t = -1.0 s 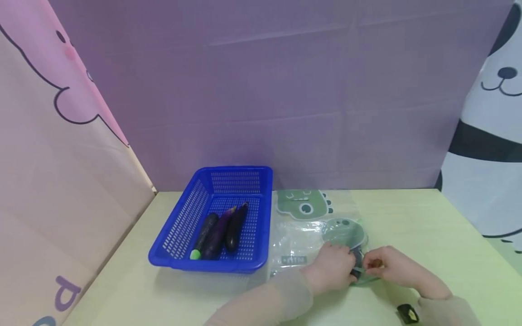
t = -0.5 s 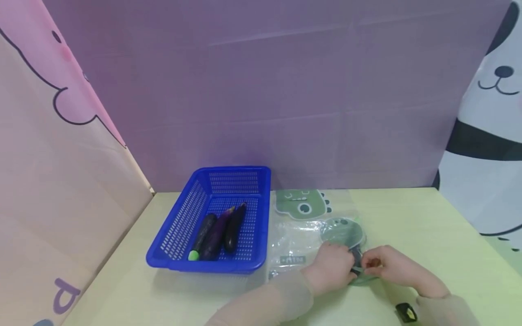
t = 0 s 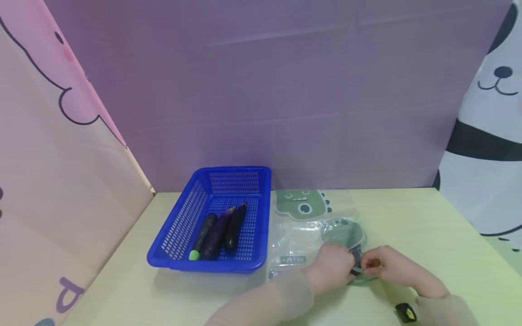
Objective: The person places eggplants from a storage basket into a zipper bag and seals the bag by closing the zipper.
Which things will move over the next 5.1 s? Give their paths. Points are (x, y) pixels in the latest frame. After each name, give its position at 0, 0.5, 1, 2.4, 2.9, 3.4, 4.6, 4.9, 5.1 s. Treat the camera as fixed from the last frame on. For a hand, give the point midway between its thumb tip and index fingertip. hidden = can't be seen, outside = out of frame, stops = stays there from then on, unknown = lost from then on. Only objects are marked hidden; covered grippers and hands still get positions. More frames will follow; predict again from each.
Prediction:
left hand: (350, 273) (349, 273) (347, 274) (333, 261) (310, 228) (277, 200) (249, 203) (249, 204) (249, 208)

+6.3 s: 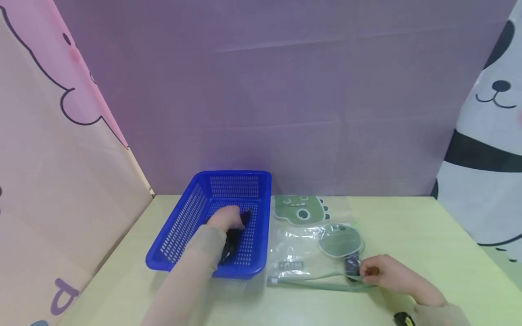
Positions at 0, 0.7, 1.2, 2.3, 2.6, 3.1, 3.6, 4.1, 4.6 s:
dark eggplant with a dark stem: (237, 234) (239, 234) (240, 236) (241, 237) (242, 235) (243, 229) (241, 212) (246, 197) (252, 196)
left hand: (244, 227) (245, 228) (247, 232) (248, 234) (249, 234) (251, 226) (247, 210) (247, 193) (254, 199)

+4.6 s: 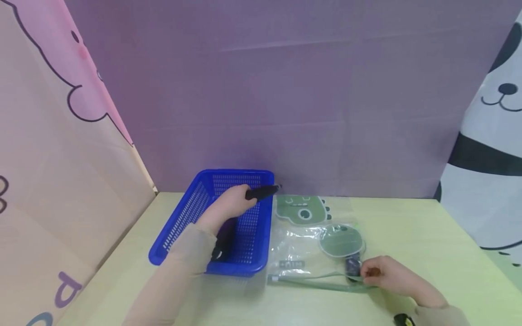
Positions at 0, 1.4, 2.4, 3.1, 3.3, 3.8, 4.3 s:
dark eggplant with a dark stem: (254, 195) (272, 206) (305, 240) (309, 247) (309, 248) (311, 251) (312, 258)
left hand: (256, 197) (272, 211) (300, 242) (305, 249) (306, 249) (308, 252) (310, 259)

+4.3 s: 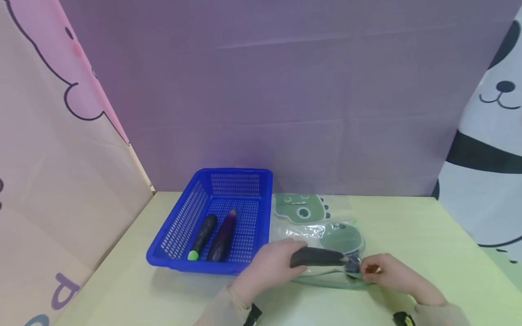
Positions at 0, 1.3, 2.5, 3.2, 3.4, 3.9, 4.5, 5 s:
dark eggplant with a dark stem: (311, 257) (311, 274) (311, 272) (316, 272) (316, 274) (316, 273) stops
left hand: (309, 258) (307, 277) (299, 270) (306, 297) (306, 298) (310, 296) (308, 289) (305, 284)

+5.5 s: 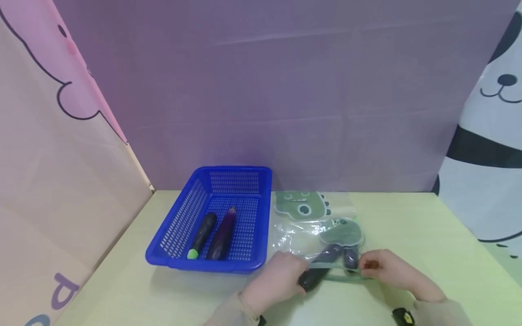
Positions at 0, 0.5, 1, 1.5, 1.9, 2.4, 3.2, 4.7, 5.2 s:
dark eggplant with a dark stem: (320, 267) (321, 266) (325, 265) (328, 262) (331, 258) (333, 254) (337, 251) stops
left hand: (306, 285) (313, 275) (322, 270) (326, 268) (331, 263) (337, 264) (344, 266) stops

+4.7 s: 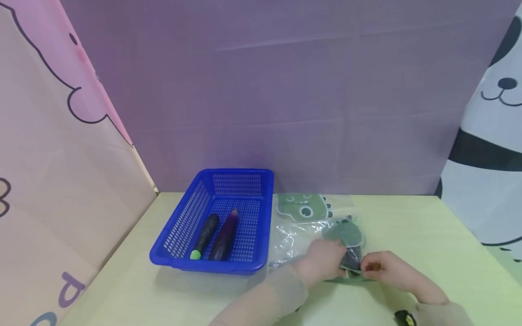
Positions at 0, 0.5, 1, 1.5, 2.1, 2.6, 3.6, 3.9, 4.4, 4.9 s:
left hand: (346, 266) (346, 265) (346, 264) (338, 253) (323, 249) (296, 238) (271, 218) (265, 207) (250, 186) (244, 195)

